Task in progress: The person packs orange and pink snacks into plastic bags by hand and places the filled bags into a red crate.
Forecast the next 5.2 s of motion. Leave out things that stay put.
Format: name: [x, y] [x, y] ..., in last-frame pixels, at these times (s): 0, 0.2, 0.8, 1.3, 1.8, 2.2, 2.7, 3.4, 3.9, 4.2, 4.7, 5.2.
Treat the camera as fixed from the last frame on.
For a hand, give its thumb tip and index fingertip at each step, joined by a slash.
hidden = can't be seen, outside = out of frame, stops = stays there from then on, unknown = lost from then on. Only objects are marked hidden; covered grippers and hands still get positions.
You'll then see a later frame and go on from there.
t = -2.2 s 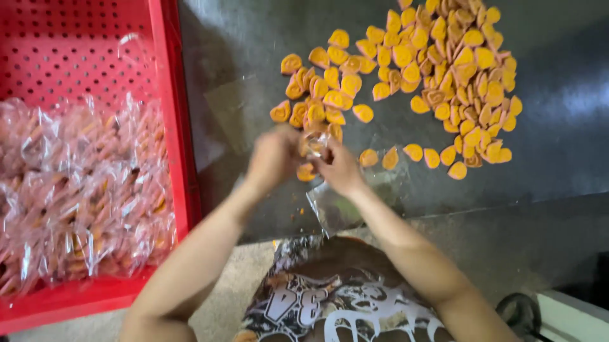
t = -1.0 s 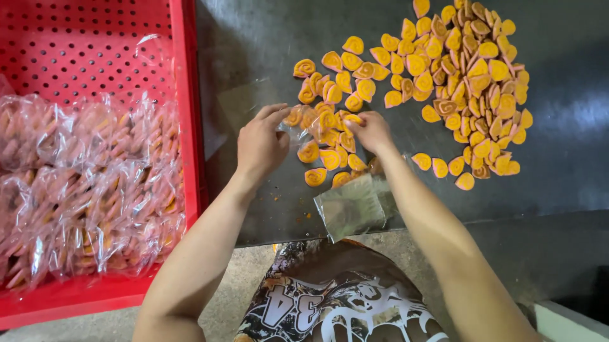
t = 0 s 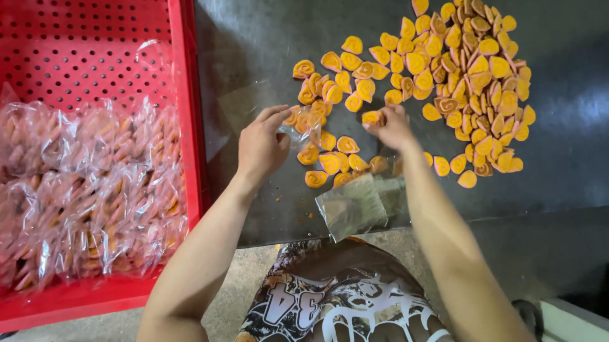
clear plastic bag: [303, 130] [306, 129] [312, 122] [315, 132] [341, 149] [328, 92] [209, 65] [169, 65] stops
clear plastic bag: [390, 185] [390, 185] [390, 185] [390, 185] [390, 185] [390, 185] [390, 185] [390, 185] [472, 169] [500, 138] [409, 125] [361, 102]
stack of orange and pink snacks: [372, 118] [372, 119] [308, 139] [314, 136] [335, 153] [322, 95] [205, 70] [212, 78] [217, 84] stops
left hand: [278, 134]/[289, 112] [280, 134]/[291, 111] [302, 143]/[305, 105] [309, 147]/[315, 104] [334, 158]/[328, 120] [305, 109]/[308, 105] [218, 80]/[197, 64] [311, 124]/[312, 88] [340, 147]/[344, 125] [348, 165]/[351, 141] [334, 143]/[325, 145] [306, 131]/[319, 121]
right hand: [368, 127]/[379, 117] [368, 127]/[382, 112] [300, 147]/[307, 123] [325, 136]/[332, 109] [354, 145]/[373, 149] [437, 179]/[444, 173] [418, 204]/[420, 203] [410, 163]/[421, 156] [390, 157]/[391, 152] [377, 124]/[377, 122] [366, 123]/[373, 111] [339, 115]/[345, 101]

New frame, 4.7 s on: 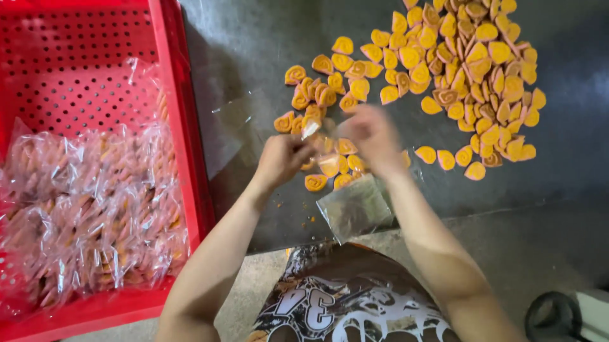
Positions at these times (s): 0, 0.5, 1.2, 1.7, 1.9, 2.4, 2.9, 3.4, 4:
clear plastic bag: [322, 141] [307, 128] [274, 110] [363, 136] [396, 151] [403, 180] [386, 199] [151, 73] [188, 105]
stack of orange and pink snacks: [324, 95] [324, 95] [320, 101] [367, 147] [393, 160] [396, 178] [381, 208] [151, 78] hidden
left hand: [315, 152]/[308, 154] [285, 143]/[297, 132] [252, 123]/[253, 97] [353, 161]/[358, 126] [383, 172]/[396, 135] [385, 192]/[403, 157] [387, 204]/[385, 171] [163, 82]/[161, 84] [196, 114]/[187, 115]
right hand: [346, 129]/[350, 116] [322, 123]/[327, 108] [324, 108]/[318, 86] [359, 154]/[369, 137] [383, 168]/[391, 156] [406, 195]/[408, 170] [391, 188]/[410, 194] [396, 199]/[401, 190] [369, 230]/[370, 221]

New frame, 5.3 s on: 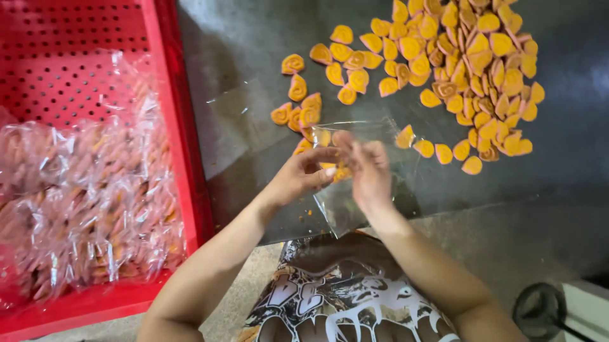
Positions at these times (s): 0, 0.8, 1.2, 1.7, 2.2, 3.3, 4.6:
clear plastic bag: [347, 147] [317, 146] [319, 139] [284, 107] [287, 98] [301, 121] [319, 140]
stack of orange and pink snacks: hidden hidden hidden [320, 124] [311, 139] [311, 126] [315, 146]
left hand: [331, 174]/[338, 157] [312, 155]/[299, 143] [305, 162]/[309, 157] [259, 123]/[257, 101] [257, 126]/[261, 98] [288, 139]/[294, 105] [324, 151]/[308, 113]
right hand: [359, 147]/[359, 152] [317, 142]/[327, 155] [328, 134]/[340, 133] [319, 138]/[324, 116] [306, 149]/[313, 129] [311, 129]/[329, 117] [336, 138]/[356, 140]

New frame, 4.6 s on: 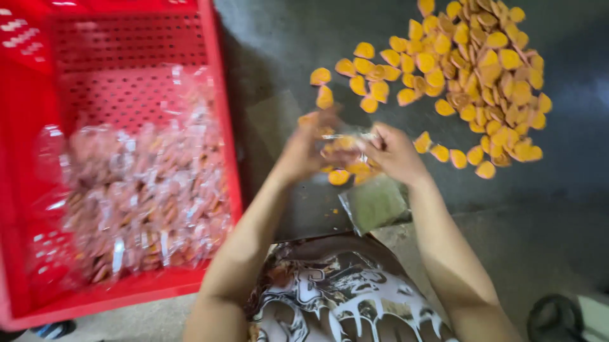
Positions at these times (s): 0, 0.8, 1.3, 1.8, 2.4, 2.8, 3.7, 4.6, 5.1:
clear plastic bag: [344, 149] [213, 92] [188, 94] stops
clear plastic bag: [271, 119] [271, 119] [271, 119] [271, 119] [297, 146] [306, 144] [313, 126] [289, 102] [293, 99]
stack of orange and pink snacks: [343, 152] [212, 98] [196, 98] [179, 98] stops
stack of orange and pink snacks: hidden hidden hidden hidden hidden hidden hidden [321, 137] [316, 168]
left hand: [350, 157]/[337, 121] [222, 104]/[204, 101] [209, 99]/[176, 68] [268, 105]/[254, 85] [295, 153]/[298, 139] [311, 149]/[306, 143] [308, 142]/[296, 140] [266, 116]/[268, 92] [269, 118]/[272, 94]
right hand: [362, 147]/[382, 149] [427, 236]/[434, 232] [429, 209]/[432, 211] [322, 133]/[328, 127] [313, 146]/[318, 141] [305, 137]/[309, 136] [317, 148]/[313, 132] [313, 143]/[328, 131] [310, 178]/[325, 139]

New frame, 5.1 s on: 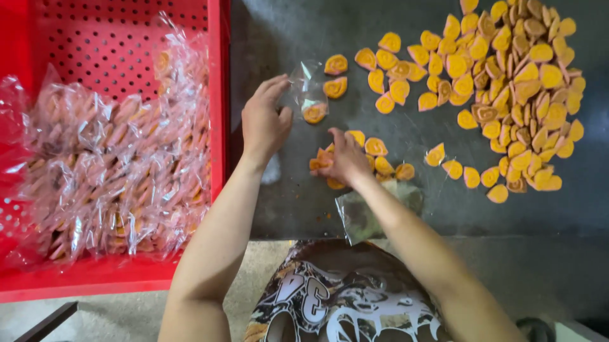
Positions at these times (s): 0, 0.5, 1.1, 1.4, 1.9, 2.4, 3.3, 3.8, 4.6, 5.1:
clear plastic bag: [307, 90] [315, 139] [325, 142] [357, 129] [381, 140] [365, 165] [377, 165] [282, 70] [188, 77] [156, 64]
stack of orange and pink snacks: [321, 163] [335, 160] [353, 153] [369, 150] [388, 164] [378, 169] [382, 172] [296, 74] [192, 83] [176, 77]
left hand: [281, 109]/[286, 83] [301, 127]/[314, 108] [314, 147]/[325, 136] [355, 160]/[357, 124] [380, 174]/[393, 135] [365, 175]/[374, 132] [380, 186]/[384, 156] [255, 76]/[269, 72] [182, 80]/[162, 49] [334, 132]/[331, 104]
right hand: [313, 173]/[332, 133] [327, 171]/[342, 145] [348, 159]/[360, 138] [361, 153]/[373, 136] [380, 167]/[382, 151] [396, 161]/[401, 144] [397, 165]/[412, 180] [414, 176]/[425, 165] [439, 206]/[449, 202] [426, 172]/[441, 181]

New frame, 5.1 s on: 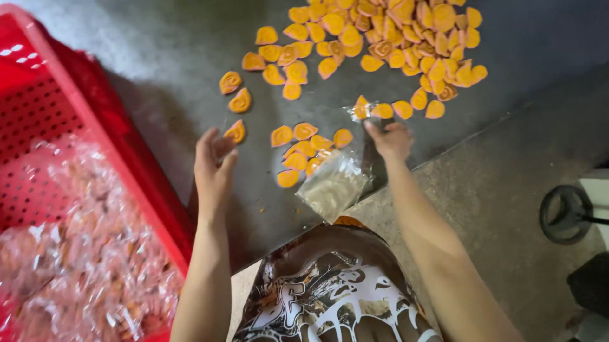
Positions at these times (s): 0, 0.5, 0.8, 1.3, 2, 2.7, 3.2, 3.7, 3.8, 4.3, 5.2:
clear plastic bag: [366, 125] [303, 124] [266, 141] [256, 158] [212, 140] [209, 143] [201, 140] [206, 136] [196, 137] [223, 161] outside
stack of orange and pink snacks: [80, 174] [54, 181] [54, 181] [54, 181] [54, 181] [54, 181] [54, 181] [54, 181] [54, 181] [54, 181] hidden
stack of orange and pink snacks: hidden hidden hidden hidden [306, 134] [298, 156] [273, 142] [232, 154] [240, 155] [226, 153] outside
left hand: [236, 151]/[218, 127] [290, 177]/[280, 151] [254, 160]/[261, 166] [238, 169]/[237, 170] [210, 170]/[206, 139] [209, 170]/[204, 139] [209, 171]/[205, 138] [227, 167]/[201, 133] [232, 172]/[214, 132] [241, 163]/[210, 131] [1, 154]/outside
right hand: [368, 128]/[389, 129] [336, 125]/[336, 126] [299, 123]/[307, 118] [281, 149]/[290, 146] [308, 141]/[309, 129] [297, 169]/[299, 156] [273, 158]/[274, 139] [236, 170]/[231, 140] [242, 166]/[246, 138] [256, 185]/[243, 164] [347, 132]/[350, 122]

